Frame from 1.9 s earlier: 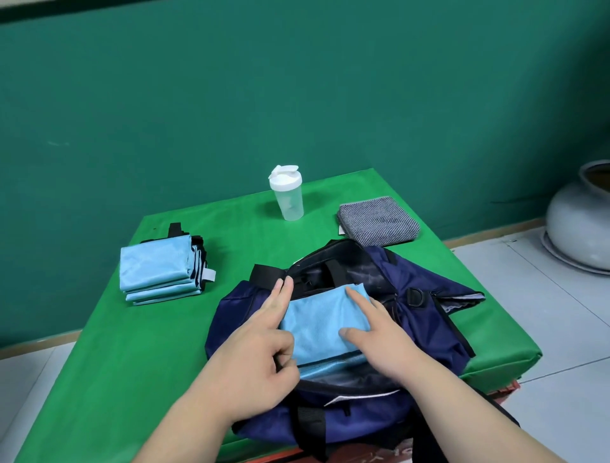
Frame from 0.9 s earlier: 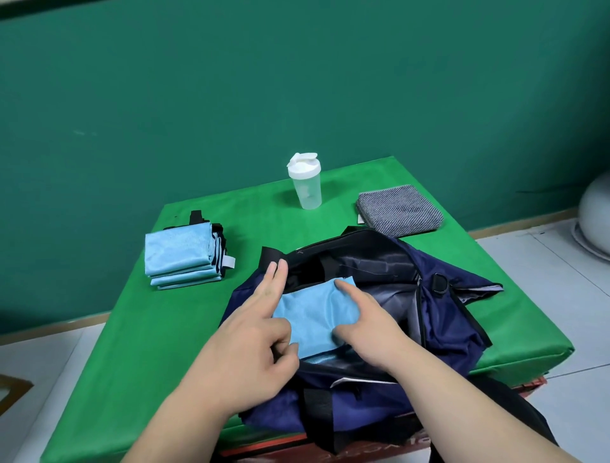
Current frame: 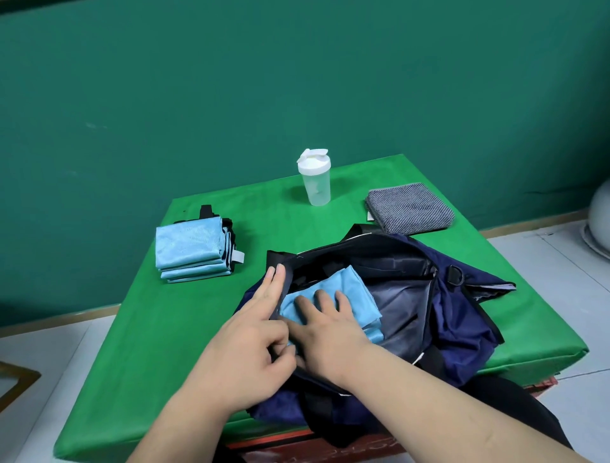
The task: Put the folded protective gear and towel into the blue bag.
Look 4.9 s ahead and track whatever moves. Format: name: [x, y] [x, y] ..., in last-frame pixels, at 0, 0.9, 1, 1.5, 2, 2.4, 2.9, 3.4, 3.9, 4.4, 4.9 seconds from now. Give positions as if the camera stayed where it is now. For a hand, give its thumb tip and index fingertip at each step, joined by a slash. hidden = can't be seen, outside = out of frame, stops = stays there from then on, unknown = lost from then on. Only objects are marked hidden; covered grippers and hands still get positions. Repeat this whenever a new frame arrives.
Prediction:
folded light blue protective gear: [332, 307] [323, 316] [331, 315] [303, 317] [300, 321] [314, 332] [327, 332] [322, 333] [315, 330] [309, 336] [309, 336]
navy blue duffel bag: [367, 334] [365, 331] [367, 331] [358, 332] [349, 331] [350, 332] [350, 335] [342, 334] [333, 337] [332, 342] [330, 344]
left hand: [291, 347]/[270, 361] [302, 335]/[282, 349] [308, 335]/[287, 350] [305, 334]/[283, 346] [299, 339]/[280, 348] [317, 350]/[347, 314] [324, 359]/[339, 343] [331, 377]/[334, 348] [323, 378]/[327, 353] [322, 385]/[319, 356] [308, 377]/[304, 361]
right hand: [287, 351]/[280, 314] [348, 302]/[338, 280] [354, 310]/[351, 278] [316, 336]/[314, 288] [323, 332]/[319, 280] [367, 332]/[353, 295] [383, 347]/[364, 319] [379, 340]/[361, 288] [379, 341]/[354, 282] [363, 328]/[341, 263] [356, 334]/[348, 276]

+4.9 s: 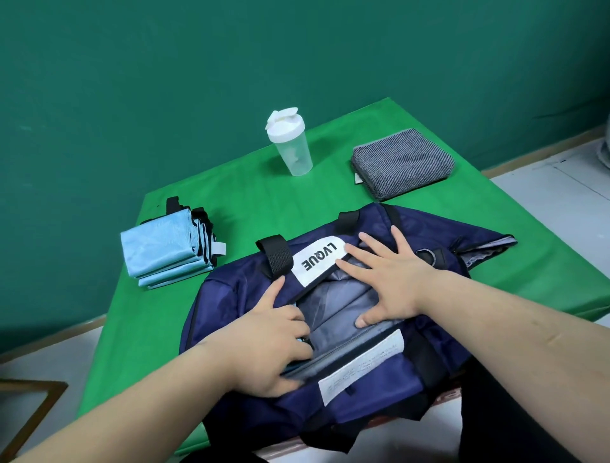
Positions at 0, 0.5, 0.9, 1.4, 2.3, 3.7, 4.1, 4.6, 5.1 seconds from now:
folded light blue protective gear with black straps: [165, 246] [165, 246] [165, 246] [165, 246] [165, 246] [164, 251] [158, 261] [78, 399] outside
navy blue duffel bag: [334, 323] [333, 320] [341, 314] [342, 308] [328, 288] stops
left hand: [302, 380]/[298, 359] [311, 379]/[303, 352] [325, 349]/[313, 303] [343, 352]/[331, 277] [306, 345]/[314, 298] [147, 260]/[146, 243] [143, 280]/[136, 266] [58, 443]/[43, 427] outside
right hand: [354, 320]/[338, 254] [365, 315]/[344, 245] [421, 292]/[405, 234] [480, 300]/[451, 223] [361, 316]/[347, 279] [191, 247]/[183, 231] [189, 260]/[175, 241] [132, 367]/[103, 360] [115, 422]/[79, 412]

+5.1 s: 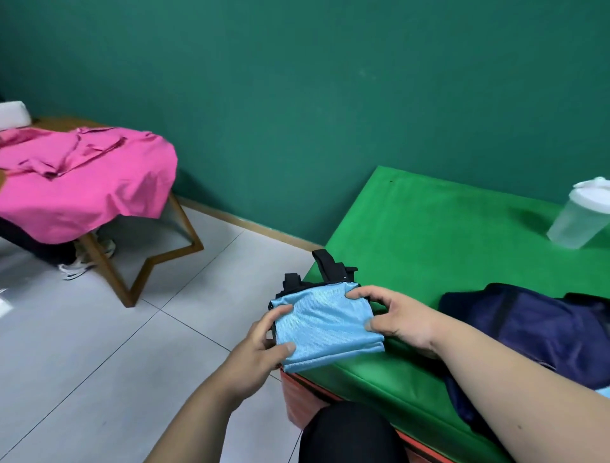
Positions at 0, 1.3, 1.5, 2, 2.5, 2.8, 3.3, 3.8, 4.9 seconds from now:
folded light blue protective gear with black straps: [326, 325] [322, 324] [320, 329] [345, 342] outside outside outside outside outside
navy blue duffel bag: [534, 348] [534, 348] [534, 348] [534, 348] [534, 348] [534, 348] [534, 348] [534, 348] [544, 410]
left hand: [295, 341]/[295, 307] [297, 351]/[288, 312] [291, 357]/[286, 319] [311, 379]/[300, 326] outside/[609, 357] outside outside outside [607, 349]/[598, 333]
right hand: [366, 328]/[347, 298] [355, 332]/[340, 293] [355, 339]/[338, 301] [388, 355]/[371, 306] outside outside outside outside outside

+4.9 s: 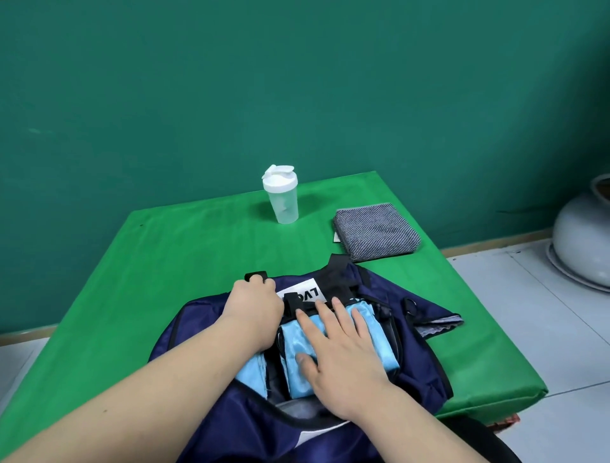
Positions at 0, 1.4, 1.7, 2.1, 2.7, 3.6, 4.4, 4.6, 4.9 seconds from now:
folded light blue protective gear with black straps: [337, 347] [334, 340] [335, 343] [327, 332] [320, 327] [319, 319] [328, 324] stops
navy blue duffel bag: [305, 368] [307, 356] [302, 355] [313, 340] stops
left hand: [270, 318]/[270, 305] [300, 267]/[293, 273] [293, 321]/[297, 304] [306, 406]/[302, 360] [296, 388]/[299, 331] [305, 403]/[295, 321] [308, 374]/[311, 314] [318, 337]/[319, 292] [349, 256]/[346, 235]
right hand: [302, 359]/[305, 322] [295, 342]/[294, 301] [321, 377]/[312, 347] [314, 364]/[310, 322] [344, 358]/[313, 306] [343, 341]/[306, 300] [360, 322]/[349, 272] [376, 296]/[369, 254] [392, 251]/[388, 222]

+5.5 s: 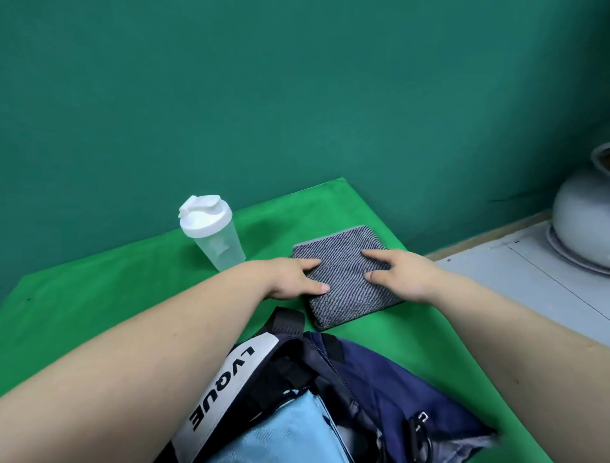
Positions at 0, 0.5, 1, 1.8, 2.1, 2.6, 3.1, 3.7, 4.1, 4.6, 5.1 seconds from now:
folded gray striped towel: [347, 276] [353, 250] hidden hidden hidden hidden hidden hidden hidden hidden hidden
navy blue duffel bag: [319, 410] [319, 410] [319, 410] [319, 410] [319, 410] [319, 410] [319, 410] [280, 425] [282, 429] [274, 455] outside
left hand: [331, 289]/[319, 258] [305, 275]/[315, 229] outside outside outside outside outside outside outside unknown
right hand: [363, 275]/[360, 249] [382, 244]/[376, 205] [253, 424]/[149, 316] unknown

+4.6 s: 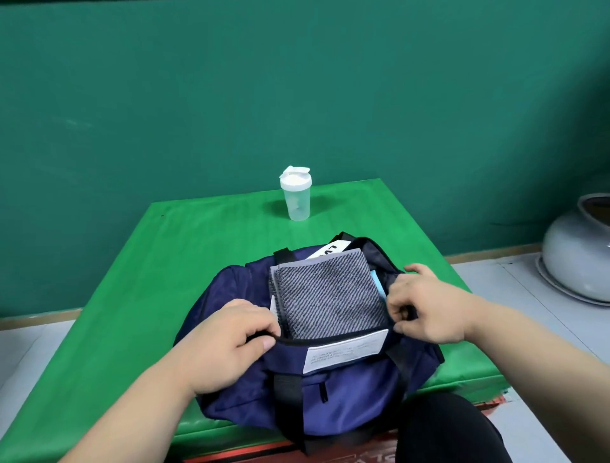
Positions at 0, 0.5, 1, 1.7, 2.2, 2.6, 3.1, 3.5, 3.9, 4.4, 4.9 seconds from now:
navy blue duffel bag: [311, 339] [309, 338] [309, 340] [313, 332] [315, 337] [314, 329] [312, 332] [283, 260] [271, 305] [278, 325] [278, 325]
left hand: [275, 340]/[276, 343] [289, 353]/[289, 361] [283, 344]/[275, 345] [253, 299]/[245, 297] [248, 309]/[238, 307] [246, 288]/[231, 257] [220, 277]/[217, 284] [142, 178]/[142, 166] [160, 258]/[163, 258] [218, 208]/[222, 221] [245, 189]/[248, 192]
right hand: [398, 325]/[403, 317] [379, 338]/[357, 330] [332, 362]/[326, 338] [333, 283]/[355, 276] [364, 284]/[365, 256] [367, 281]/[374, 234] [381, 259]/[381, 258] [336, 148]/[328, 145] [308, 228]/[303, 226] [300, 198]/[298, 190] [291, 191]/[280, 162]

